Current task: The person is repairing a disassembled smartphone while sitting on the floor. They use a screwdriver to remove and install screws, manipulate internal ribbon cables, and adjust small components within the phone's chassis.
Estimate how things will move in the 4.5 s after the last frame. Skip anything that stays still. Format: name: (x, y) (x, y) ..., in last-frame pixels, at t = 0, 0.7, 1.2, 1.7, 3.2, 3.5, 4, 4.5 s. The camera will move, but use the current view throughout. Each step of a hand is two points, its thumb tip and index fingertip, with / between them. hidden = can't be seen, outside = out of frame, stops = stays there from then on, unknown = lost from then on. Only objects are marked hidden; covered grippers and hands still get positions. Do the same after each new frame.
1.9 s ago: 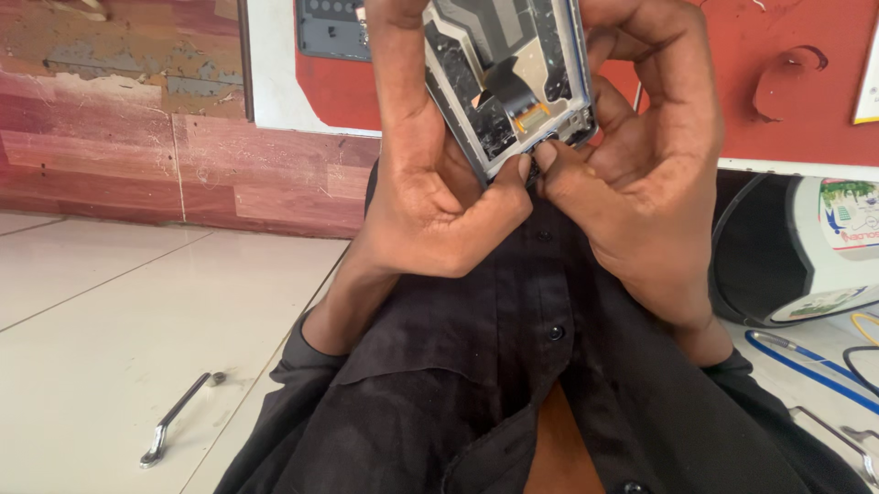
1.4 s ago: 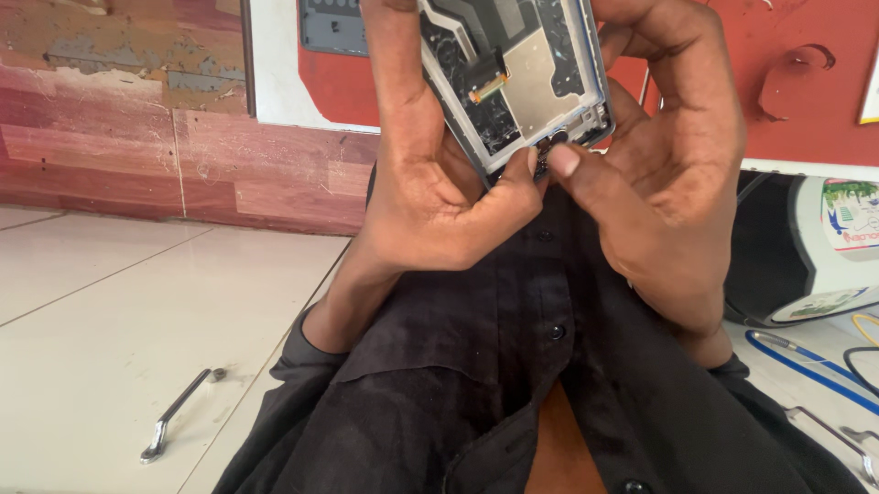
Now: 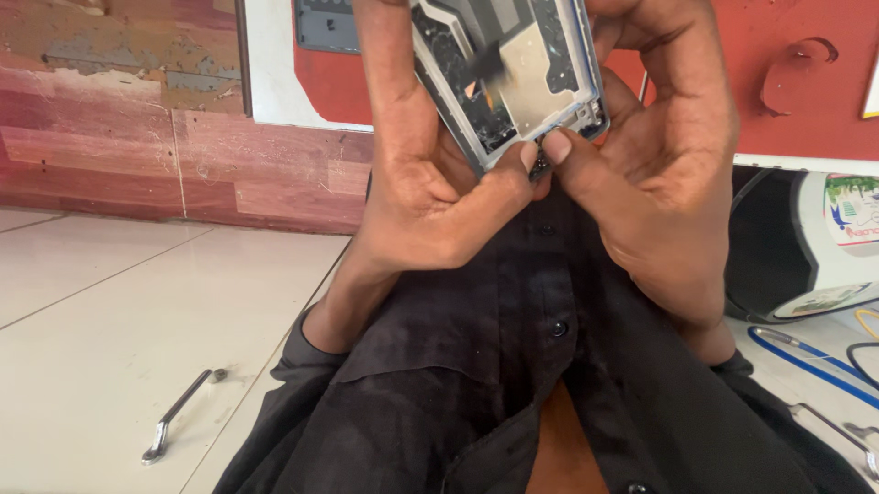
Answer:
opened phone chassis with flex cable: (508, 71) (505, 75) (500, 67) (486, 75) (536, 36) stops
left hand: (521, 148)/outside (510, 147)/outside (519, 145)/outside (504, 147)/outside (532, 114)/outside (519, 87)/outside (513, 103)/outside (524, 101)/outside
right hand: (538, 132)/(597, 14) (552, 147)/(584, 13) (524, 149)/(578, 18) (543, 156)/outside (571, 95)/(586, 66) (573, 103)/(582, 47) (564, 108)/(596, 45) (559, 110)/(587, 55)

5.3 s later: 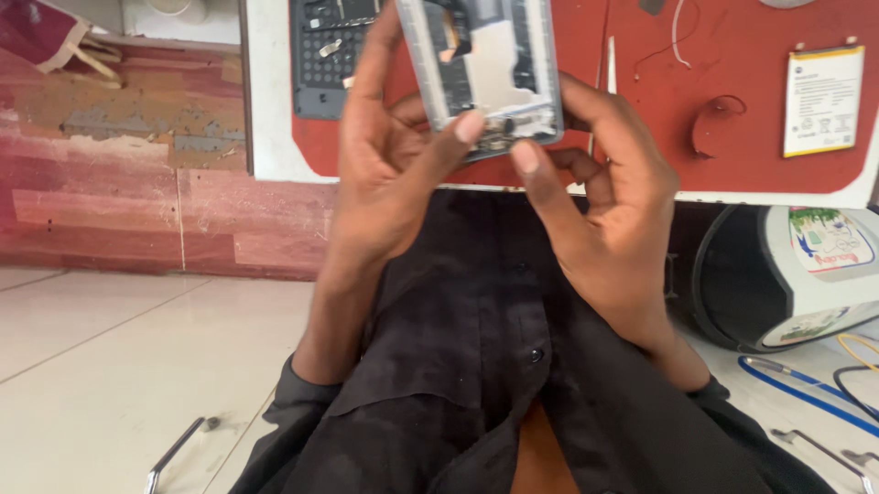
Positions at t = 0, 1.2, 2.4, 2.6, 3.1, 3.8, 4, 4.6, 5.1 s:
opened phone chassis with flex cable: (483, 66) (174, 21) (241, 31) (246, 31) (365, 36) (421, 49) (425, 51) (443, 48) (450, 50)
silver precision screwdriver: hidden hidden (380, 7) (381, 3) (499, 13) (540, 38) (543, 38) (527, 68) (515, 74)
left hand: (472, 127)/(395, 9) (197, 64)/(62, 7) (252, 49)/(128, 9) (255, 47)/(130, 5) (363, 69)/(269, 2) (423, 85)/outside (425, 85)/outside (447, 86)/(349, 10) (455, 85)/(379, 12)
right hand: (516, 148)/(539, 90) (865, 5)/outside (388, 1)/outside outside (495, 30)/outside (527, 56)/outside (529, 61)/outside (514, 83)/(608, 10) (520, 85)/(560, 28)

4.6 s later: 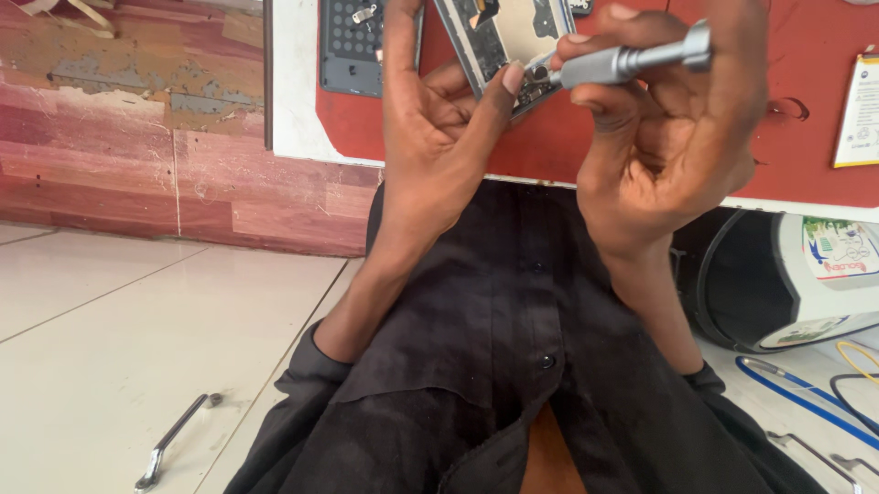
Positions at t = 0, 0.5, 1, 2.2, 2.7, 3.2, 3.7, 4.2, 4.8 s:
opened phone chassis with flex cable: (508, 36) (511, 39) (510, 39) (504, 40) (507, 44) (509, 45) (509, 44) (556, 67) (591, 94)
silver precision screwdriver: (611, 65) (590, 70) (587, 67) (569, 70) (571, 70) (576, 65) (579, 65) (860, 25) (807, 26)
left hand: (509, 77)/outside (513, 76)/outside (510, 74)/outside (511, 75)/outside (493, 63)/outside (499, 68)/outside (503, 69)/outside (519, 108)/outside (548, 176)/(506, 11)
right hand: (587, 79)/(725, 9) (588, 82)/(651, 24) (588, 79)/(657, 1) (561, 78)/(615, 16) (566, 67)/(613, 18) (561, 71)/(621, 18) (558, 84)/(625, 24) outside/(849, 60) (842, 55)/(834, 36)

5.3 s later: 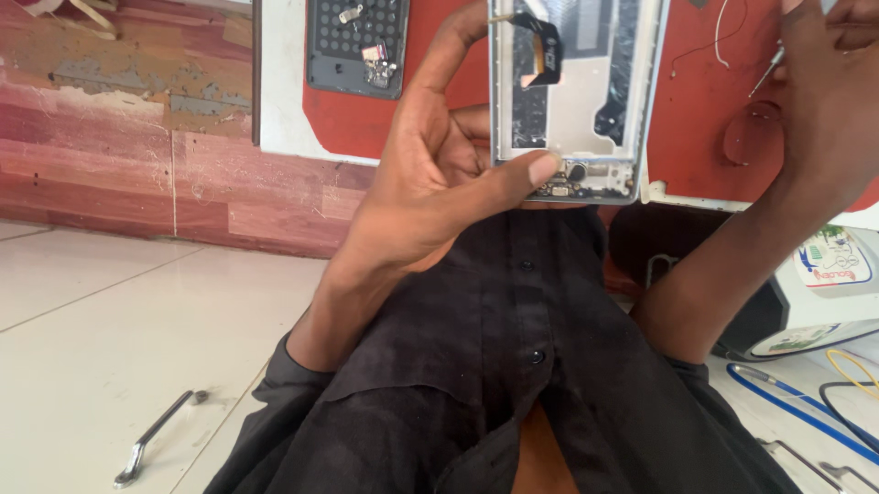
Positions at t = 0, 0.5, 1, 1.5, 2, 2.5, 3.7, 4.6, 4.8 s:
opened phone chassis with flex cable: (571, 85) (322, 19) outside (449, 29) (500, 38) (557, 81) (557, 106) stops
silver precision screwdriver: (786, 49) (808, 17) (857, 45) (856, 40) (854, 33) (854, 33) hidden hidden hidden
thin black antenna cable: (725, 36) (725, 36) (725, 36) (727, 53) (761, 63) (673, 83) (642, 87) stops
left hand: (540, 162)/(491, 7) (336, 72)/outside (350, 49)/outside (469, 90)/outside (507, 107)/outside (499, 170)/(475, 3) (523, 177)/(465, 25) (539, 181)/(468, 27) (536, 179)/(464, 25)
right hand: (798, 29)/(808, 47) (783, 57)/outside (842, 54)/outside (736, 21)/(754, 24) (755, 83)/(752, 80) (660, 104)/(666, 106) (641, 120)/(651, 104) stops

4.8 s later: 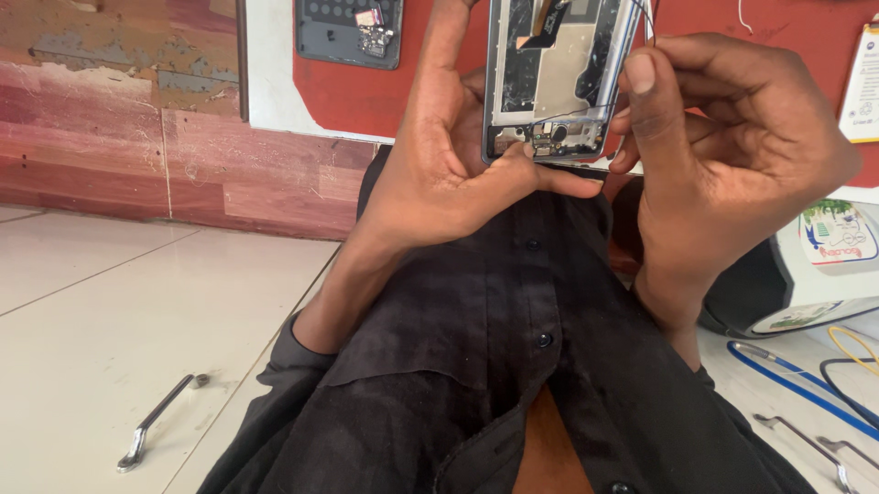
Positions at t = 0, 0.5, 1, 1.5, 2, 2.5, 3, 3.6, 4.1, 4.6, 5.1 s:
opened phone chassis with flex cable: (556, 69) (560, 69) (562, 69) (564, 67) (560, 71) (560, 75) (543, 75) (542, 76) (545, 77) (541, 78) (526, 68)
thin black antenna cable: (652, 33) (653, 35) (655, 35) (661, 39) (667, 49) (668, 76) (635, 87) (623, 93) (623, 106) (621, 98) (660, 50)
left hand: (535, 150)/outside (540, 146)/outside (538, 149)/outside (530, 144)/outside (520, 127)/outside (533, 119)/outside (535, 115)/outside (533, 117)/outside (542, 121)/outside (548, 122)/outside (528, 107)/outside
right hand: (645, 83)/(662, 68) (649, 82)/(666, 66) (652, 77)/(666, 67) (657, 78)/(673, 71) (661, 96)/(672, 82) (665, 108)/(680, 116) (649, 114)/(665, 119) (638, 115)/(664, 109) (642, 122)/(669, 117) (644, 113)/(665, 117) (649, 100)/(666, 100)

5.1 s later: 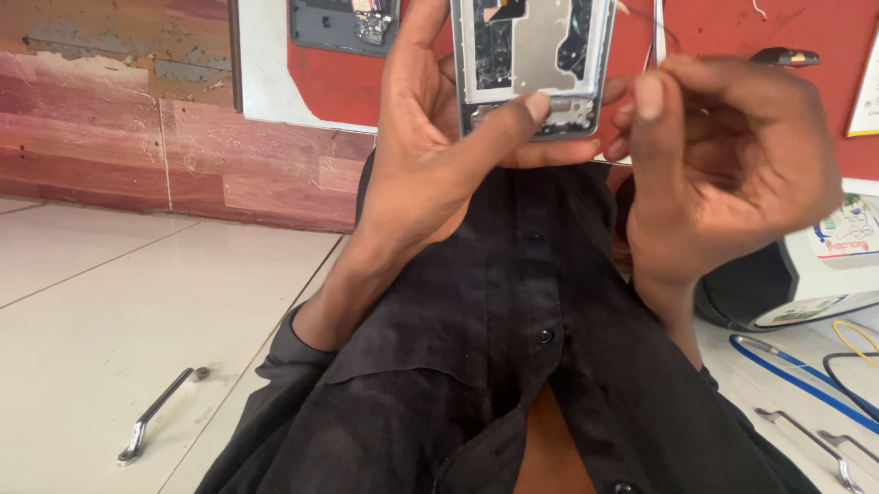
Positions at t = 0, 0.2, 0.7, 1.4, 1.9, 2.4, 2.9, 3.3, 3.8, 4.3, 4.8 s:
opened phone chassis with flex cable: (530, 58) (537, 57) (543, 64) (601, 74) (674, 57) (675, 51) (685, 46) (678, 36) (667, 31) (675, 30) (667, 31)
thin black antenna cable: (670, 38) (699, 79) (600, 74) (601, 130) (635, 124) (629, 125) (639, 124) (626, 122) (593, 105) (624, 112) (613, 114)
left hand: (532, 99)/outside (532, 103)/outside (544, 112)/outside (554, 155)/outside (547, 109)/outside (542, 106)/outside (551, 104)/outside (539, 95)/outside (520, 93)/outside (531, 96)/outside (531, 92)/outside
right hand: (659, 92)/(677, 92) (666, 98)/(693, 98) (639, 45)/(687, 38) (777, 64)/(794, 12) (801, 83)/(761, 56) (774, 88)/(734, 64) (767, 97)/(720, 72) (760, 103)/(718, 72) (724, 110)/(674, 79) (747, 82)/(682, 96) (733, 87)/(675, 84)

